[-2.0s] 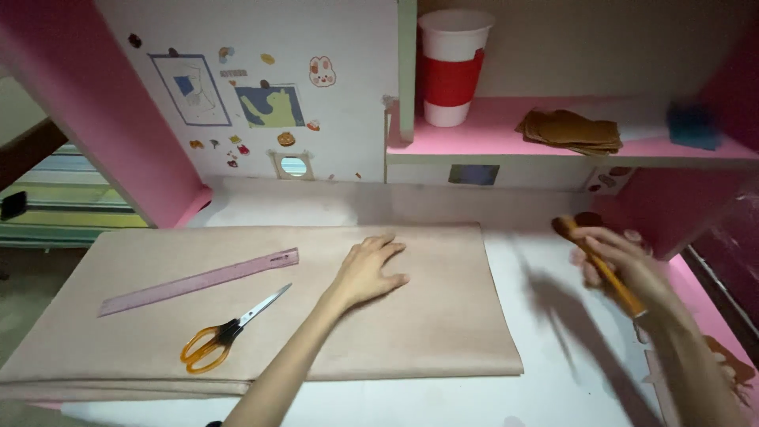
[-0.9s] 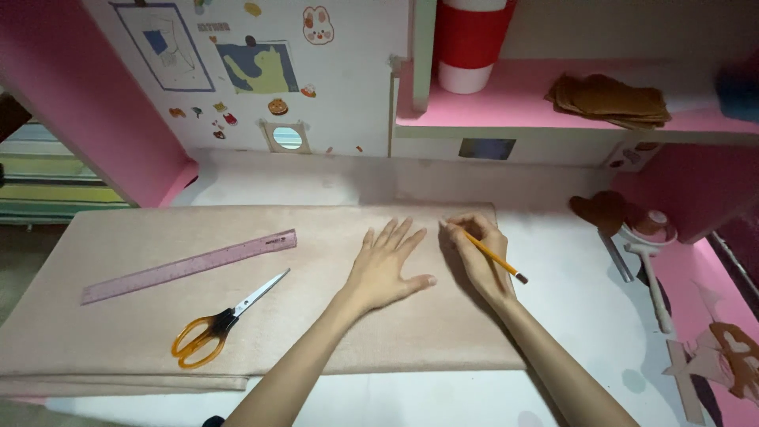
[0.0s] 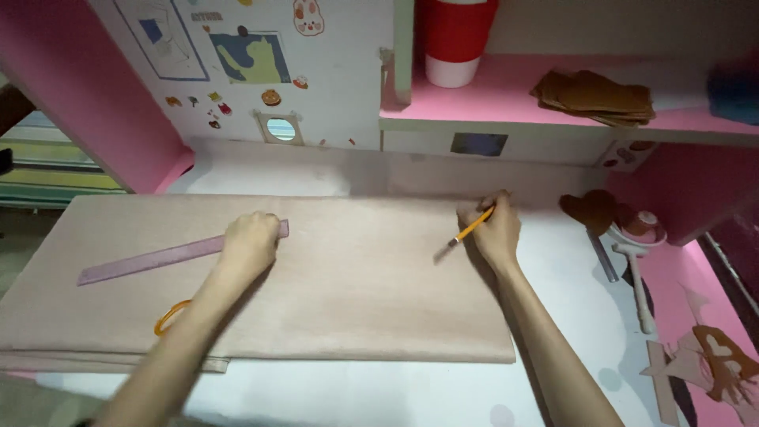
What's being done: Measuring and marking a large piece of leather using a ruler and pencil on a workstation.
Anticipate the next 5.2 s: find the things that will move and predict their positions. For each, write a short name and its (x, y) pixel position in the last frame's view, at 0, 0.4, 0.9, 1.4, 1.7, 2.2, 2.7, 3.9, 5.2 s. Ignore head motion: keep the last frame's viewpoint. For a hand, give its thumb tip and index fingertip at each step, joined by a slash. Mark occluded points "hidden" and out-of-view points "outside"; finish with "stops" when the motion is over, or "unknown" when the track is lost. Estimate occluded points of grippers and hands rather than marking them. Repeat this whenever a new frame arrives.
yellow pencil: (473, 225) (508, 219) (516, 226) (502, 212) (511, 210) (477, 224) (492, 212) (539, 213) (522, 228)
pink transparent ruler: (184, 253) (313, 246) (408, 265) (428, 267) (423, 256) (427, 268) (419, 259) (421, 328) (421, 328)
left hand: (266, 237)/(268, 233) (388, 275)/(397, 264) (460, 291)/(469, 256) (450, 279)/(460, 268) (449, 263)/(456, 254) (449, 280)/(464, 274) (422, 269)/(419, 250) (316, 187)/(322, 184) (338, 209)/(330, 202)
right hand: (464, 216)/(484, 207) (483, 203)/(509, 203) (480, 209)/(507, 207) (488, 201)/(503, 205) (493, 195)/(507, 198) (458, 204)/(487, 197) (484, 198)/(507, 202) (487, 203)/(514, 198) (480, 237)/(505, 217)

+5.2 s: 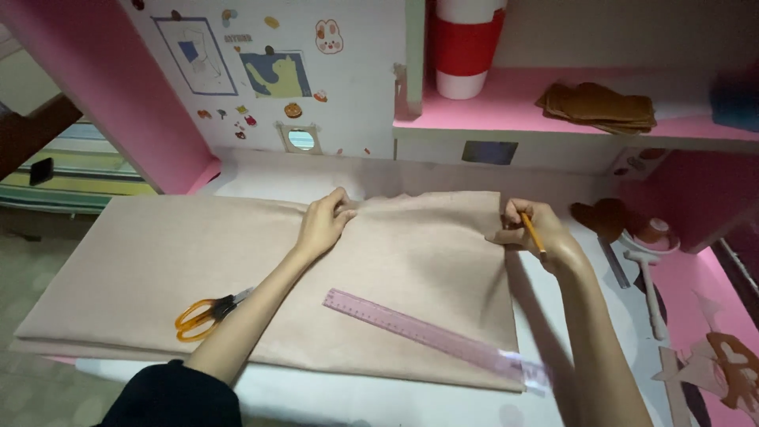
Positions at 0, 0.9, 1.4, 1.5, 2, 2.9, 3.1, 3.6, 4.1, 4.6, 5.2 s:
yellow pencil: (533, 234) (443, 264) (470, 258) (471, 254) (509, 205) (477, 219) (463, 239) (490, 251) (496, 250) (486, 258) (506, 219)
pink transparent ruler: (433, 338) (433, 338) (433, 338) (433, 338) (433, 338) (433, 331) (439, 310) (454, 250) (453, 289) (451, 293) (451, 295)
left hand: (355, 214)/(347, 208) (418, 241)/(422, 217) (454, 248)/(460, 228) (452, 248)/(460, 227) (452, 246)/(452, 223) (439, 327)/(412, 272) (442, 321)/(422, 267) (445, 254)/(419, 215) (450, 237)/(447, 212) (453, 246)/(448, 221) (452, 244)/(448, 220)
right hand: (491, 243)/(516, 223) (432, 248)/(454, 244) (460, 233)/(476, 231) (464, 235)/(475, 213) (477, 184)/(467, 200) (451, 190)/(441, 209) (434, 211)/(447, 228) (455, 239)/(468, 239) (463, 234)/(480, 234) (467, 228)/(480, 235) (479, 189)/(478, 194)

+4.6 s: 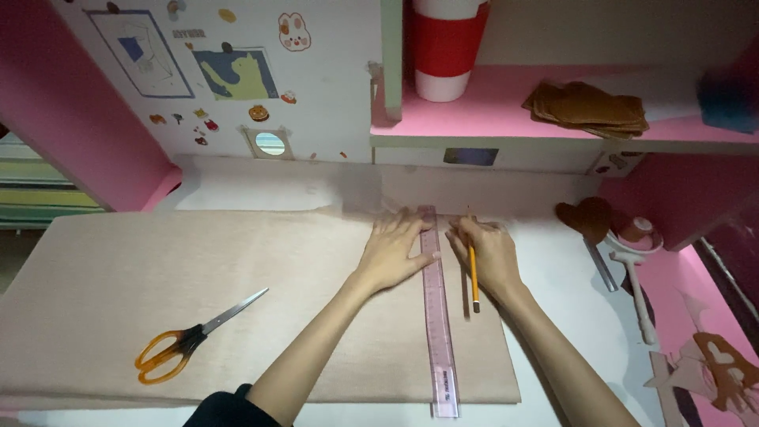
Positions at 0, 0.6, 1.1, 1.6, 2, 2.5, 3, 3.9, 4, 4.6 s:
yellow pencil: (472, 267) (491, 225) (502, 216) (494, 224) (483, 225) (500, 213) (499, 215) (480, 219) (474, 224) (462, 231)
right hand: (450, 236)/(465, 243) (461, 194)/(461, 199) (477, 188)/(464, 206) (466, 191)/(456, 202) (462, 199)/(467, 196) (455, 199)/(464, 206) (456, 204)/(463, 217) (438, 209)/(454, 219) (440, 213)/(451, 219) (434, 215)/(446, 218)

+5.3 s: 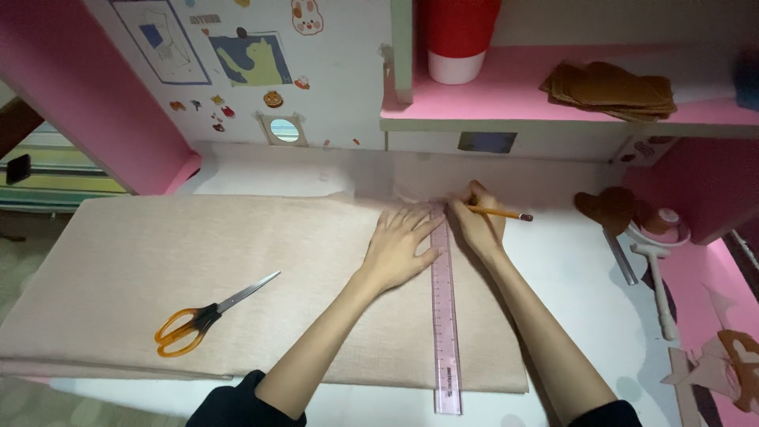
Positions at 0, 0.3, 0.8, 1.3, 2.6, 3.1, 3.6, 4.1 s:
yellow pencil: (492, 212) (500, 196) (503, 197) (503, 213) (505, 252) (545, 238) (532, 212) (536, 242)
pink transparent ruler: (444, 304) (444, 303) (444, 303) (444, 303) (442, 313) (440, 326) (467, 264) (472, 258)
left hand: (440, 249)/(444, 218) (440, 249)/(442, 219) (440, 250)/(442, 221) (439, 252)/(442, 221) (435, 261)/(434, 227) (417, 266)/(442, 250) (429, 274)/(432, 260) (437, 272)/(448, 262)
right hand: (449, 198)/(459, 207) (455, 210)/(462, 219) (460, 215)/(469, 226) (462, 223)/(468, 236) (474, 209)/(468, 225) (483, 200)/(479, 226) (461, 203)/(483, 232) (465, 247)/(479, 242)

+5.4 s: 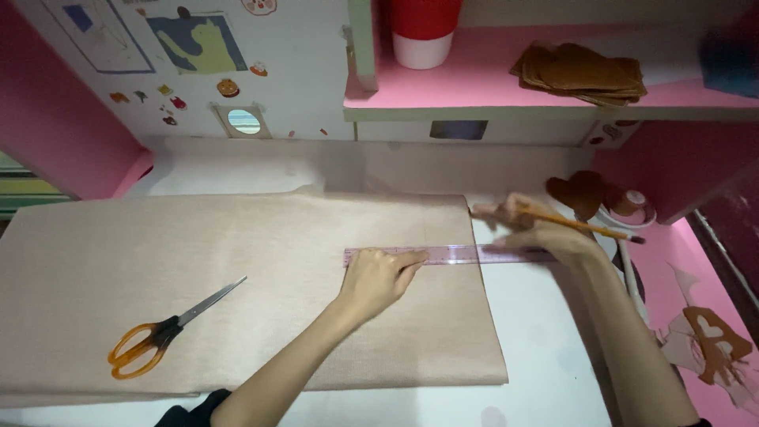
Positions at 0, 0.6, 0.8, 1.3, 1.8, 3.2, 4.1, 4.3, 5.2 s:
yellow pencil: (574, 224) (510, 203) (487, 206) (486, 212) (483, 215) (519, 215) (564, 206) (521, 215) (504, 212)
pink transparent ruler: (451, 255) (450, 254) (451, 255) (450, 255) (450, 256) (450, 255) (449, 267) (453, 290) (433, 266)
left hand: (414, 263)/(421, 260) (413, 264)/(420, 260) (413, 263)/(422, 259) (412, 265)/(421, 260) (412, 264)/(421, 260) (414, 265)/(423, 259) (414, 271)/(422, 264) (427, 291)/(431, 283) (411, 276)/(418, 268)
right hand: (472, 246)/(495, 226) (453, 194)/(465, 210) (438, 216)/(454, 230) (439, 215)/(451, 234) (435, 217)/(449, 237) (473, 224)/(483, 237) (519, 200)/(520, 209) (508, 180)/(485, 202) (441, 202)/(480, 198)

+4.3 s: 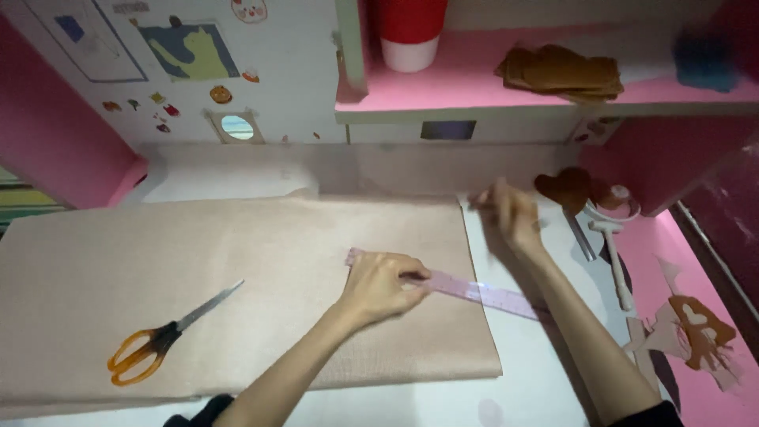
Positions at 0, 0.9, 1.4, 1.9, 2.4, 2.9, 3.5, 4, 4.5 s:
yellow pencil: (512, 210) (495, 207) (482, 208) (487, 208) (499, 202) (502, 202) (441, 211) (445, 212) (439, 213)
pink transparent ruler: (448, 285) (429, 261) (424, 253) stops
left hand: (424, 286)/(427, 278) (407, 271)/(414, 264) (391, 263)/(408, 260) stops
right hand: (499, 177)/(477, 198) (434, 200)/(472, 194) (439, 204)/(467, 199) (439, 203)/(467, 200) (455, 195)/(480, 190) (457, 183)/(475, 183) (402, 214)/(418, 223) (410, 212)/(422, 226) (397, 211)/(415, 228)

